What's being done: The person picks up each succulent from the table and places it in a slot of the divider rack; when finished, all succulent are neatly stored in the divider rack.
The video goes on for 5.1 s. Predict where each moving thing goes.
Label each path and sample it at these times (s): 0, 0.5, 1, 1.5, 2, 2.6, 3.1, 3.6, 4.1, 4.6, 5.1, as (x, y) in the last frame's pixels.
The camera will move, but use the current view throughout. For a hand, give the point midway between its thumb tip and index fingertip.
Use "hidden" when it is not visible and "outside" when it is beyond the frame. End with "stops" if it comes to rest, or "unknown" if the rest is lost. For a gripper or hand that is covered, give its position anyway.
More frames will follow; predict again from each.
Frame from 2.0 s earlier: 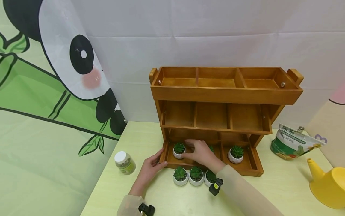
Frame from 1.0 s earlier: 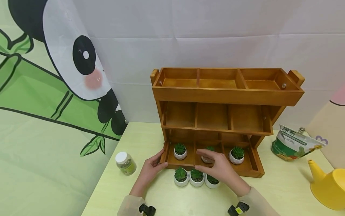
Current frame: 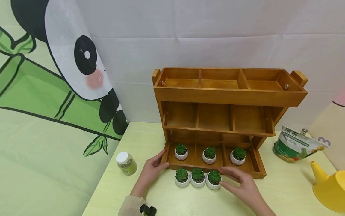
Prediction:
right hand: (214, 174) (218, 179) (215, 180) (211, 180) (208, 179) (208, 179) (208, 179) (209, 180) (209, 181) (210, 180) (211, 177)

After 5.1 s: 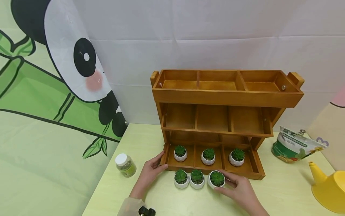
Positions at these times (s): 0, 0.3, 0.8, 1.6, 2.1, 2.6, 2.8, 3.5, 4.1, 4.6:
succulent in white pot: (217, 179) (216, 176) (215, 170) (206, 155) (201, 142) (191, 128) (190, 125) (182, 118) (178, 116) (177, 115)
right hand: (210, 178) (210, 174) (209, 169) (201, 154) (196, 142) (187, 129) (184, 126) (175, 118) (172, 117) (171, 116)

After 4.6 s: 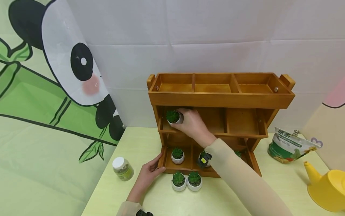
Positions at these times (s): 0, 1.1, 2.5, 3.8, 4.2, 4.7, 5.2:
right hand: (168, 119) (171, 122) (180, 129) (193, 166) (195, 175) (194, 181) (190, 181)

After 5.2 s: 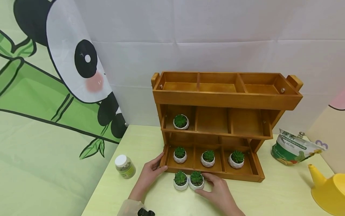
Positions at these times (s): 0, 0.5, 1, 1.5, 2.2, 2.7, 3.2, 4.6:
succulent in white pot: (197, 181) (196, 181) (197, 181) (197, 182) (200, 182) (203, 179) (207, 171) (215, 147)
right hand: (192, 181) (190, 180) (190, 180) (191, 181) (193, 181) (197, 178) (201, 170) (210, 147)

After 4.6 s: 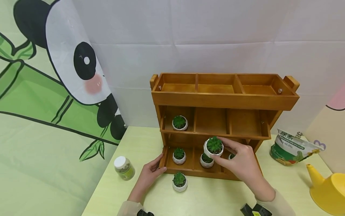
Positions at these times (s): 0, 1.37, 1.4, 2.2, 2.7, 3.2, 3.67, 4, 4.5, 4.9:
succulent in white pot: (213, 147) (214, 120) (214, 120) (210, 121) (211, 122) stops
right hand: (208, 147) (209, 120) (208, 120) (205, 121) (206, 123) (206, 123) (207, 124) (209, 126) (210, 133) (210, 139)

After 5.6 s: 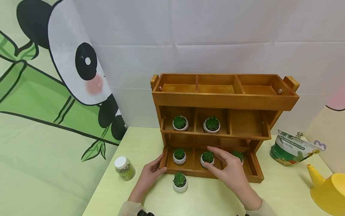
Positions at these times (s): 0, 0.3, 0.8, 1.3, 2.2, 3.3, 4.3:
succulent in white pot: (180, 182) (180, 182) (180, 182) (180, 182) (180, 182) (180, 183) (189, 183)
right hand: (201, 156) (197, 162) (188, 175) (182, 182) (175, 182) (174, 181) (182, 181)

